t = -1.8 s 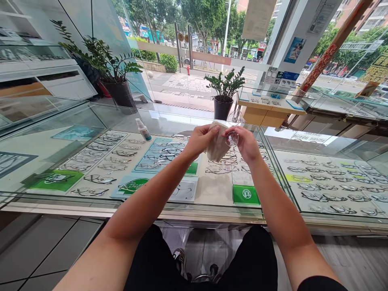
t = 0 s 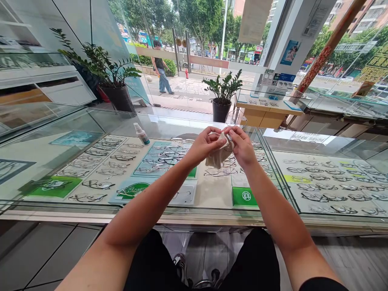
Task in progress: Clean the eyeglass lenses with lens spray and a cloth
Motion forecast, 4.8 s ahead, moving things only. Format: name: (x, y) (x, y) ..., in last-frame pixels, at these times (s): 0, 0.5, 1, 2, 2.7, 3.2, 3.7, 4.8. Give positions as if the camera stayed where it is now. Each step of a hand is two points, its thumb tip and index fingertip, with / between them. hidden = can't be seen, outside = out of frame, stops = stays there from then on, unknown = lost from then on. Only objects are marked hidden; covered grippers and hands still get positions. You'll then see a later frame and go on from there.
left hand: (228, 140)/(221, 135) (229, 144)/(227, 146) (230, 147)/(228, 148) (229, 140)/(231, 145) (227, 134)/(225, 139) (231, 144)/(228, 146) (230, 140)/(227, 137) (233, 147)/(232, 142)
right hand: (229, 129)/(227, 134) (228, 131)/(227, 136) (229, 132)/(227, 135) (228, 132)/(225, 136) (225, 133)/(218, 135) (229, 129)/(223, 134) (226, 133)/(220, 136) (229, 132)/(223, 136)

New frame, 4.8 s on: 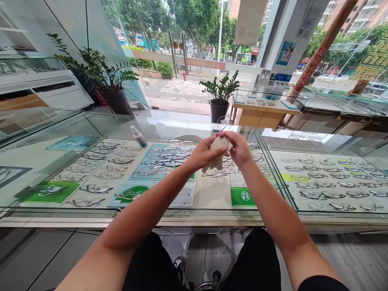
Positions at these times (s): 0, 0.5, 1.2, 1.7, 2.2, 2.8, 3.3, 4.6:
thin metal-framed eyeglasses: (224, 132) (223, 132) (224, 131) (224, 132) (223, 131) (222, 130) (217, 130) (215, 136)
beige cleaning cloth: (217, 154) (214, 151) (218, 154) (216, 153) (216, 152) (215, 153) (208, 144) (208, 143)
left hand: (229, 148)/(229, 142) (228, 142)/(227, 141) (228, 147)/(228, 147) (225, 139)/(228, 141) (229, 147)/(228, 143) (220, 134)/(222, 143) (203, 119)/(210, 131) (220, 137)/(216, 136)
right hand: (226, 133)/(220, 136) (222, 133)/(217, 138) (226, 132)/(222, 138) (224, 133)/(218, 138) (225, 131)/(219, 136) (222, 132)/(216, 136) (222, 135)/(219, 139) (219, 141)/(217, 146)

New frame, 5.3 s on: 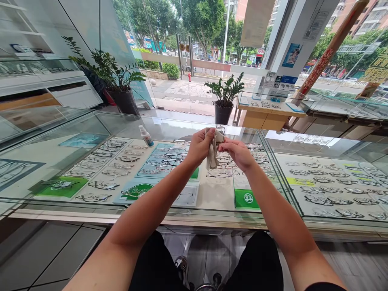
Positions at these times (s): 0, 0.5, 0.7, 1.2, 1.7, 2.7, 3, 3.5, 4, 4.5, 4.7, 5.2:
thin metal-framed eyeglasses: (220, 136) (221, 136) (221, 135) (221, 134) (219, 137) (224, 139) (224, 140) (224, 136) (225, 118) (231, 61) (228, 73) (230, 84)
beige cleaning cloth: (214, 146) (213, 148) (213, 148) (213, 146) (214, 148) (211, 139) (209, 136) (206, 131) (193, 120) (184, 70) (187, 78) (189, 86)
left hand: (217, 127)/(216, 140) (221, 131)/(217, 139) (224, 134)/(217, 138) (226, 137)/(221, 137) (216, 126)/(218, 138) (231, 147)/(225, 128) (231, 146)/(224, 129) (225, 140)/(212, 125) (220, 128)/(197, 107) (228, 86)/(195, 48) (228, 92)/(198, 60) (221, 99)/(203, 77)
right hand: (221, 145)/(219, 151) (219, 147)/(219, 154) (220, 146)/(220, 153) (222, 144)/(222, 148) (222, 142)/(222, 148) (233, 143)/(234, 149) (233, 141)/(234, 150) (239, 134)/(231, 133) (233, 133)/(248, 111) (249, 86)/(265, 48) (248, 90)/(258, 62) (244, 103)/(251, 80)

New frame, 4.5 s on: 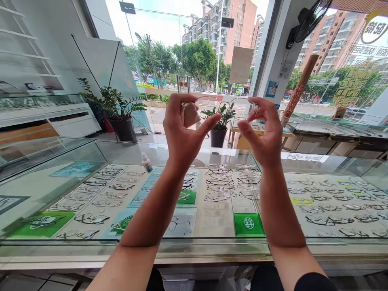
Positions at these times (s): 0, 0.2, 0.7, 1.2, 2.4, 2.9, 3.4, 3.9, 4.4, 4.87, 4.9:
thin metal-framed eyeglasses: (223, 108) (222, 114) (223, 121) (223, 123) stops
beige cleaning cloth: (190, 115) (192, 119) (193, 124) (188, 125) (189, 127) (188, 127) (189, 127) stops
left hand: (222, 123)/(198, 101) (223, 127)/(199, 107) (217, 132)/(203, 117) (216, 136)/(204, 118) (212, 131)/(207, 114) (214, 130)/(206, 115) (217, 131)/(206, 115) (219, 130)/(208, 117) (218, 130)/(209, 117) stops
right hand: (237, 124)/(246, 100) (237, 126)/(242, 106) (236, 133)/(239, 116) (235, 134)/(239, 119) (234, 134)/(241, 119) (235, 134)/(239, 120) stops

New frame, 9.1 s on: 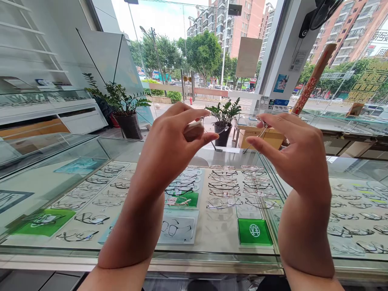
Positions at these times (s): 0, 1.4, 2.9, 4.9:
thin metal-framed eyeglasses: (234, 124) (235, 106) (232, 119) hidden
beige cleaning cloth: (193, 130) (196, 125) (205, 131) hidden
left hand: (214, 135)/(213, 116) (223, 118)/(210, 90) (235, 131)/(221, 98) unknown
right hand: (247, 138)/(249, 117) (281, 111)/(260, 101) (244, 131)/(242, 133) unknown

